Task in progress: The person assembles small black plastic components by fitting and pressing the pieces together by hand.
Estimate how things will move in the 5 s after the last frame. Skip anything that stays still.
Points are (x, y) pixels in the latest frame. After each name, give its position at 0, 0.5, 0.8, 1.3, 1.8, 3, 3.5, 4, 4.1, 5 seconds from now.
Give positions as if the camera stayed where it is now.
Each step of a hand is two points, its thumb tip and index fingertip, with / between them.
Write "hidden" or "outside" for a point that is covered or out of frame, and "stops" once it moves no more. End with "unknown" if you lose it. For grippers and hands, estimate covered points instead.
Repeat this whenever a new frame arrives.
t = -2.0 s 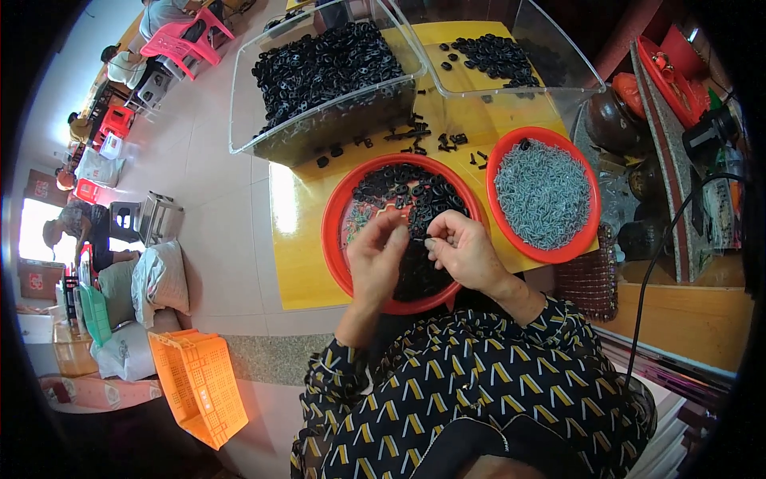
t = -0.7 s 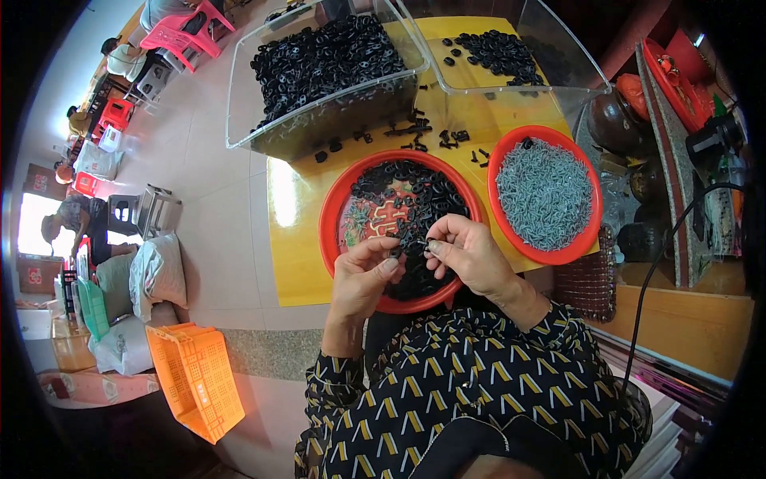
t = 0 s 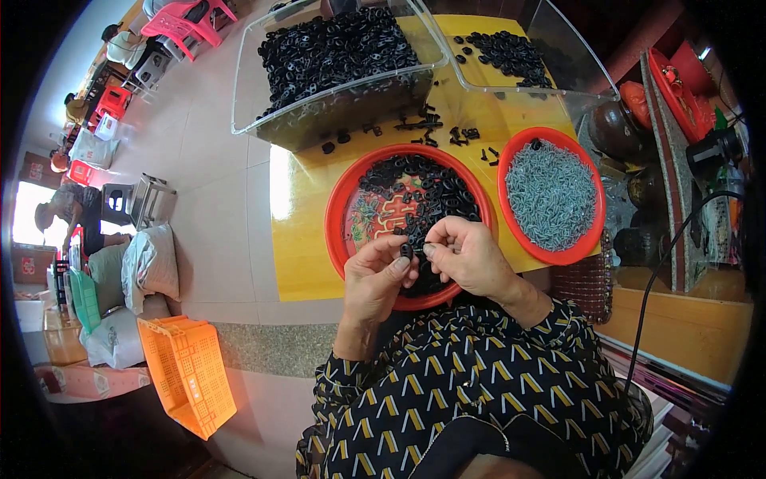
black plastic oval ring: (406, 250) (411, 250) (412, 250) (414, 253) (422, 255) (406, 247) (408, 247) (409, 247) (410, 247) (424, 254)
left hand: (405, 260)/(404, 237) (412, 262)/(409, 239) (413, 262)/(409, 239) (415, 262)/(410, 241) (422, 264)/(420, 244) (405, 254)/(402, 235) (410, 255)/(408, 234) (410, 256)/(407, 235) (410, 256)/(408, 235) (418, 258)/(422, 250)

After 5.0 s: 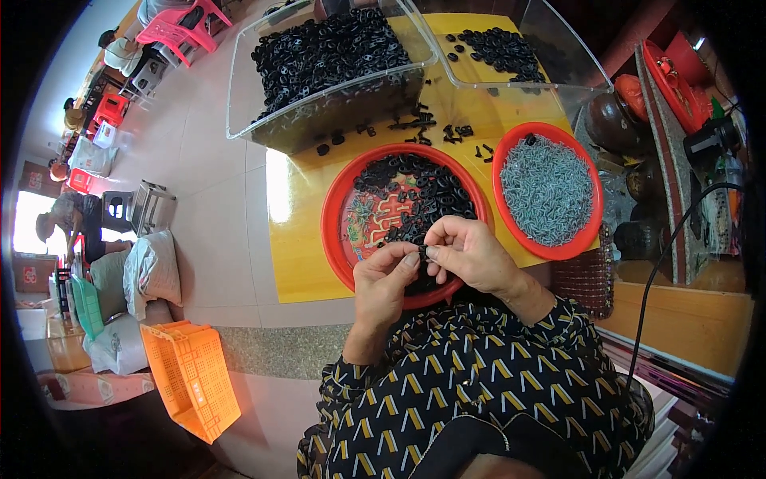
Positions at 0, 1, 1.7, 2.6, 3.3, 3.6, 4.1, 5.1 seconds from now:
left hand: (415, 256)/(418, 249) (408, 259)/(406, 233) (419, 266)/(412, 241) (422, 273)/(421, 248) (419, 265)/(411, 239) (419, 267)/(410, 240) (373, 228)/(377, 216) (383, 229)/(386, 221)
right hand: (428, 254)/(428, 248) (435, 247)/(435, 242) (429, 255)/(431, 250) (428, 261)/(426, 254) (428, 254)/(426, 253) (419, 253)/(420, 256) (467, 108)/(458, 110) (411, 200)/(408, 191)

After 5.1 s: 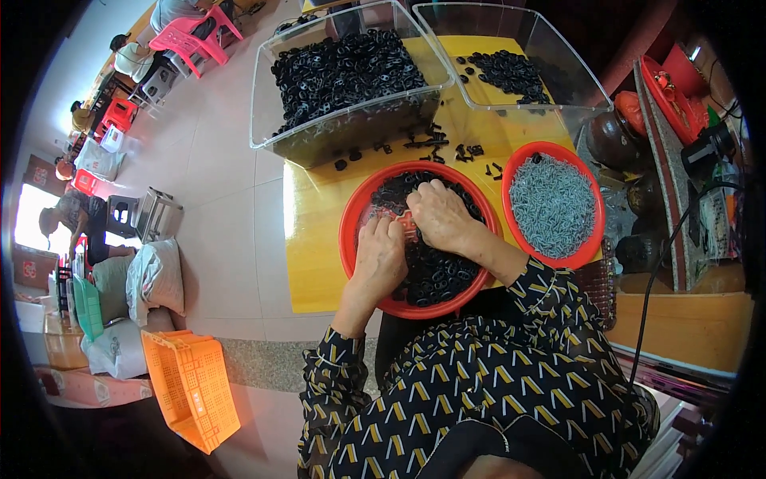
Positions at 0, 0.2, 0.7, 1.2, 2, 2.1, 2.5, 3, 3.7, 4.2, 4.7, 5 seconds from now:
small black plastic insert: hidden hidden (420, 244) (423, 252) (429, 249) (436, 241) (453, 238) (453, 243) (435, 273) (443, 291) (422, 254) (405, 245)
black plastic oval ring: hidden hidden hidden hidden hidden hidden hidden hidden (411, 281) (432, 296) (403, 278) (398, 261)
left hand: (398, 242)/(401, 235) (402, 247)/(400, 242) (402, 255)/(398, 243) (417, 262)/(411, 242) (425, 253)/(423, 243) (428, 246)/(425, 235) (410, 184)/(403, 175) (415, 194)/(417, 187) (411, 287)/(405, 273) (433, 302)/(430, 284) (404, 280)/(402, 270) (398, 268)/(391, 248)
right hand: (424, 216)/(421, 207) (426, 219)/(421, 208) (424, 243)/(419, 237) (429, 256)/(428, 250) (435, 250)/(433, 247) (442, 243)/(438, 238) (458, 237)/(452, 235) (456, 240)/(452, 242) (444, 267)/(435, 266) (453, 288)/(445, 279) (428, 254)/(427, 250) (408, 240)/(408, 235)

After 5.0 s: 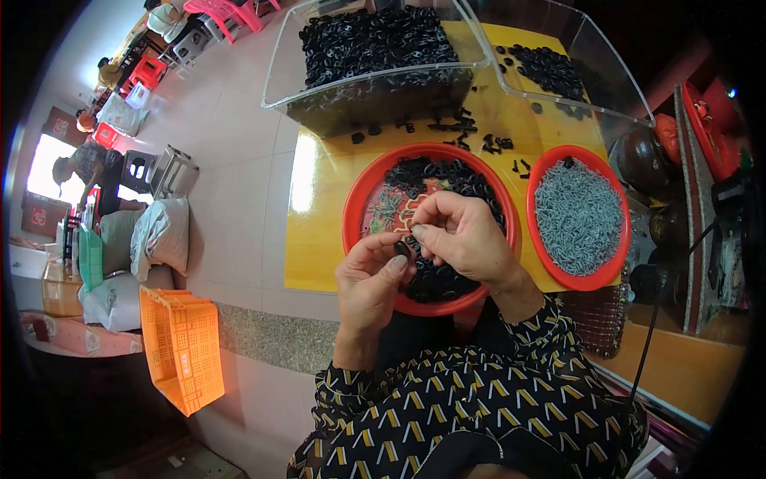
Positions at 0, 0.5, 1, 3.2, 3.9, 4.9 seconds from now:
small black plastic insert: (412, 232) (422, 231) (423, 232) (410, 248) (420, 253) hidden
left hand: (401, 257)/(396, 234) (411, 252)/(404, 225) (415, 256)/(408, 229) (409, 257)/(410, 235) (418, 266)/(412, 242) (425, 313)/(421, 302)
right hand: (416, 228)/(417, 222) (429, 229)/(429, 230) (431, 234)/(431, 231) (412, 249)/(422, 252) (429, 250)/(426, 255) (452, 189)/(450, 186)

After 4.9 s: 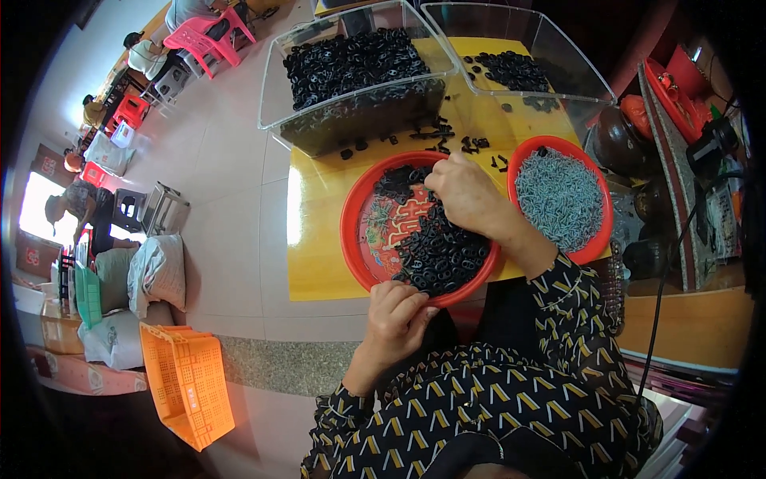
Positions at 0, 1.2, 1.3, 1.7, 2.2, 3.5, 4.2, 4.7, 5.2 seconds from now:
left hand: (429, 308)/(424, 297) (399, 228)/(406, 219) (399, 229)/(407, 220) (391, 228)/(397, 222) (388, 228)/(388, 227) (395, 243)/(389, 232) (397, 241)/(392, 230) (407, 244)/(399, 233) (411, 233)/(407, 223)
right hand: (439, 190)/(437, 188) (432, 201)/(425, 193) (431, 203)/(425, 193) (431, 204)/(425, 196) (418, 215)/(415, 209) (416, 226)/(410, 221) (418, 242)/(416, 237) (419, 241)/(419, 241) (423, 227)/(418, 230)

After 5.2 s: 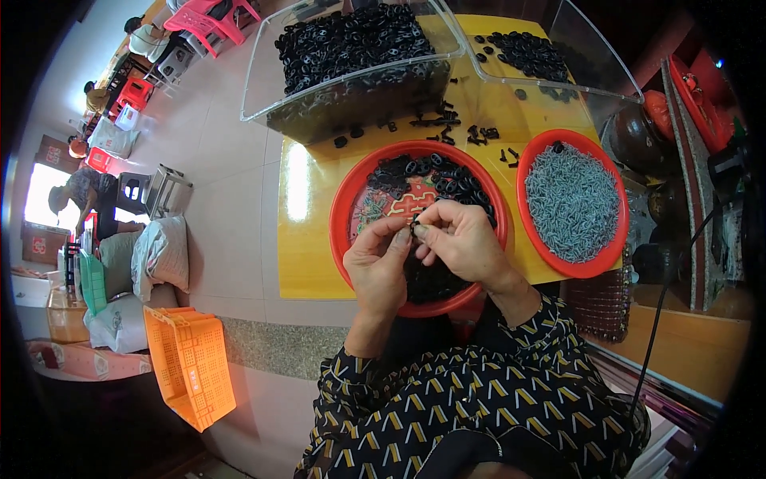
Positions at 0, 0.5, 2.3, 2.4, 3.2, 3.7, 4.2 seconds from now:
small black plastic insert: (414, 224) (418, 224) (424, 227) (422, 235) (423, 238) (420, 240) (417, 245)
black plastic oval ring: hidden hidden (399, 241) (404, 241) (415, 242) (413, 244) (411, 246)
left hand: (406, 234)/(402, 222) (410, 234)/(411, 221) (396, 249)/(396, 225) (404, 250)/(401, 225) (417, 252)/(411, 227) (415, 255)/(411, 230) (413, 258)/(410, 233)
right hand: (420, 228)/(415, 230) (424, 225)/(419, 225) (430, 230)/(427, 227) (428, 234)/(427, 230) (427, 237)/(429, 235) (425, 239)/(425, 239) (424, 241)/(423, 240)

